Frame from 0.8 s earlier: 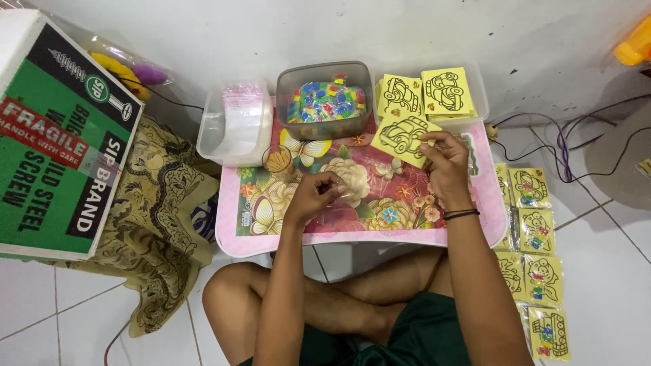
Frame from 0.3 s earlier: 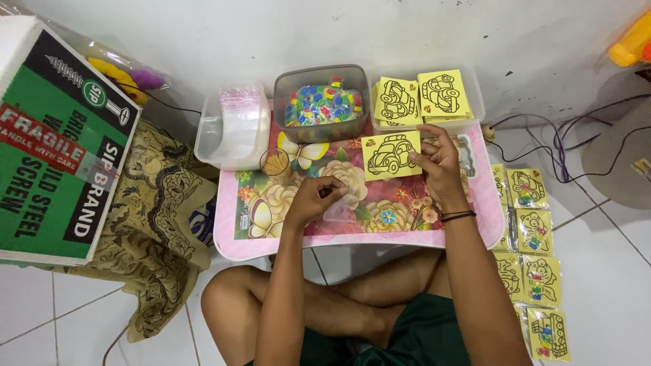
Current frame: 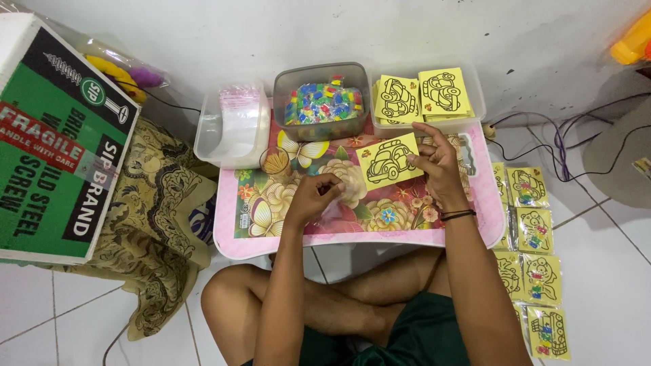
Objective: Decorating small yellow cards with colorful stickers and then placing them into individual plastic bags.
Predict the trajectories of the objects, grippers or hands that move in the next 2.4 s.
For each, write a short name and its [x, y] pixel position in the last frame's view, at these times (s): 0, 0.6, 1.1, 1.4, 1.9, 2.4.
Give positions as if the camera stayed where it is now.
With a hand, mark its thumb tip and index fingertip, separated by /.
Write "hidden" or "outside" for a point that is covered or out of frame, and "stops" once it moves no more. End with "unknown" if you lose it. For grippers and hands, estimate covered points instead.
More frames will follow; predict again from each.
yellow card with car drawing: [390, 161] [378, 178] [357, 194] [350, 206] [359, 176] [354, 174]
small clear plastic bag: [334, 205] [338, 208] [347, 205] [352, 204] [363, 173] [360, 171]
left hand: [343, 189]/[343, 192] [346, 191]/[345, 194] [346, 185]/[347, 187] [345, 183]/[347, 186] [309, 167]/[340, 174] [337, 182]/[337, 169]
right hand: [408, 157]/[415, 125] [391, 168]/[390, 142] [382, 175]/[376, 171] [380, 190]/[367, 182] [392, 167]/[389, 159] [416, 148]/[408, 153]

